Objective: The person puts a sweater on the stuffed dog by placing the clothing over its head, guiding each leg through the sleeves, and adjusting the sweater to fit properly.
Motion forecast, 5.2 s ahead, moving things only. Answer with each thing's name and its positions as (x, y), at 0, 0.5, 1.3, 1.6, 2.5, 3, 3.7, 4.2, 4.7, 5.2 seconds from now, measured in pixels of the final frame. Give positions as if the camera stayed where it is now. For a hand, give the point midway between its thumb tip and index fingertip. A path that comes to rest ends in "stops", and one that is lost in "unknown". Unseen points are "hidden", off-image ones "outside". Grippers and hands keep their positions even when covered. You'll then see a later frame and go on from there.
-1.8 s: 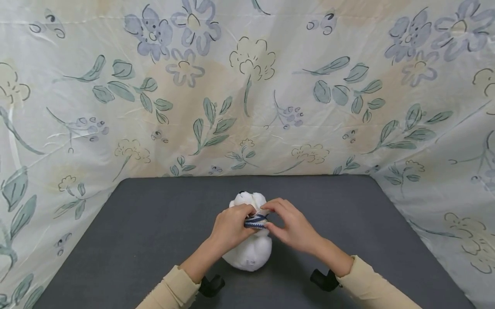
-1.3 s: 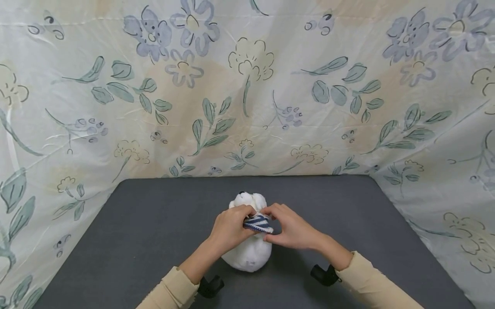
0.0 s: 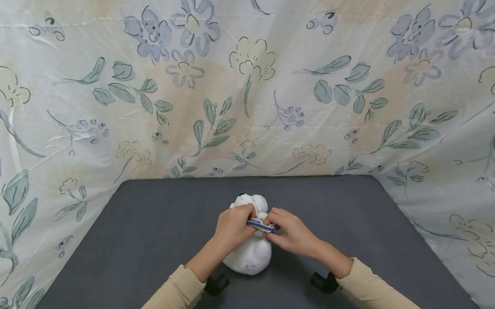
left hand: (256, 223) (258, 228) (257, 224) (257, 225) (261, 227) (262, 225) (266, 227) (262, 226) (271, 227) (269, 229)
right hand: (266, 234) (267, 231) (271, 227) (269, 215) (265, 221) (265, 219) (268, 219) stops

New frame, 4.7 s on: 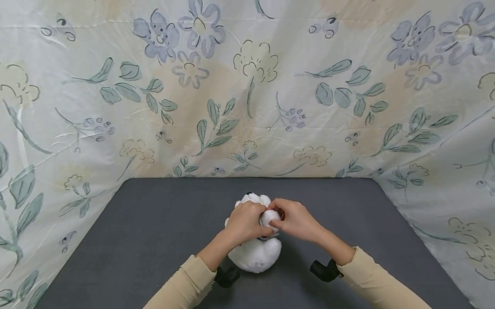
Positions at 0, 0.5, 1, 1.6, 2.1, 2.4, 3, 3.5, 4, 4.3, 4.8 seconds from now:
blue and white striped sweater: (264, 232) (262, 227) (256, 226) (255, 225) (258, 223) (265, 226) (270, 230) (252, 217) stops
left hand: (272, 227) (270, 228) (259, 224) (240, 234) (244, 224) (254, 223) (262, 223) (248, 221) (244, 226) (249, 223) (250, 223)
right hand: (270, 219) (272, 219) (271, 221) (271, 221) (276, 225) (281, 228) (275, 221) (269, 225) (268, 225) (269, 229) (263, 228)

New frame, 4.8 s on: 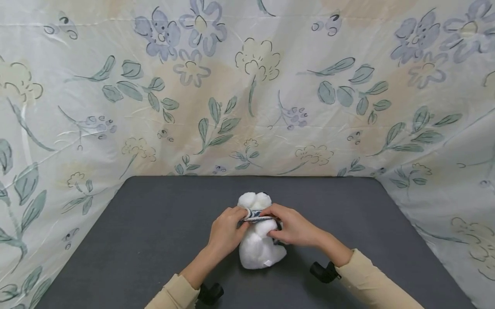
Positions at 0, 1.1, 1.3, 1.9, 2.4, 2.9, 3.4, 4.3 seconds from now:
blue and white striped sweater: (256, 215) (260, 224) stops
left hand: (252, 221) (255, 230) (256, 232) (254, 229) (255, 230) (256, 231) (252, 219) (254, 219)

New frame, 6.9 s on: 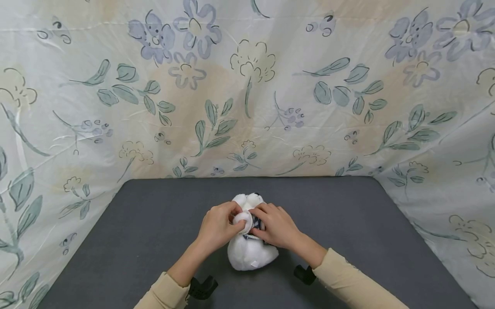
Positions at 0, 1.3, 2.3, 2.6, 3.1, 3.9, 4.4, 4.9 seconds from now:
white stuffed dog: (251, 234) (248, 235) (245, 234) (243, 233) (244, 228) (259, 221) (255, 218) (254, 220)
blue and white striped sweater: (254, 225) (249, 226) (246, 225) (243, 224) (242, 220) (255, 224) (256, 229) (260, 228)
left hand: (244, 220) (238, 221) (234, 220) (231, 220) (227, 213) (232, 215) (240, 199) (238, 204)
right hand: (251, 222) (244, 223) (270, 216) (267, 232) (262, 237) (264, 223) stops

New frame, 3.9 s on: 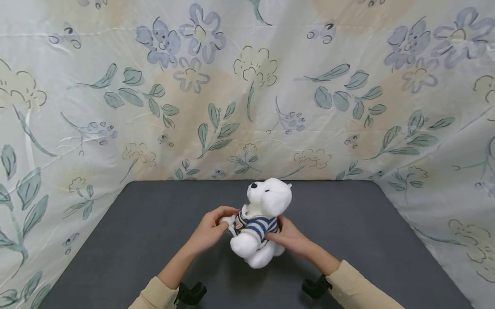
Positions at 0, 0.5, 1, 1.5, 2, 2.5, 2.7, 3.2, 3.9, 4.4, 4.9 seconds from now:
blue and white striped sweater: (257, 226) (257, 231) (262, 230) (264, 227) (266, 227) (267, 226) stops
left hand: (234, 216) (242, 200) (240, 205) stops
right hand: (265, 224) (264, 221) (267, 223) (269, 220) (280, 216) (284, 218) (291, 221) (286, 216) (287, 213) (287, 225) (273, 244)

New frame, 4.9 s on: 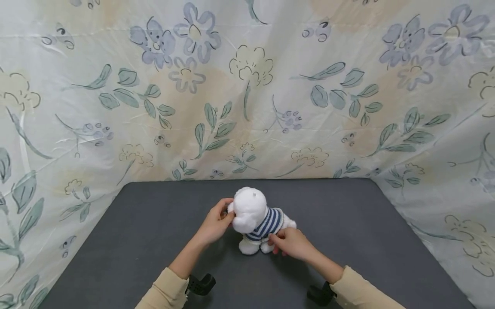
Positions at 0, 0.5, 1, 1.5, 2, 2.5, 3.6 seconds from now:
blue and white striped sweater: (268, 224) (268, 225) (267, 224) (264, 224) (264, 225) (272, 213) hidden
left hand: (237, 208) (237, 208) (234, 203) (236, 191) (240, 196) (241, 199) (245, 211)
right hand: (271, 243) (278, 249) (274, 232) (265, 222) (263, 221) (262, 220) (267, 208)

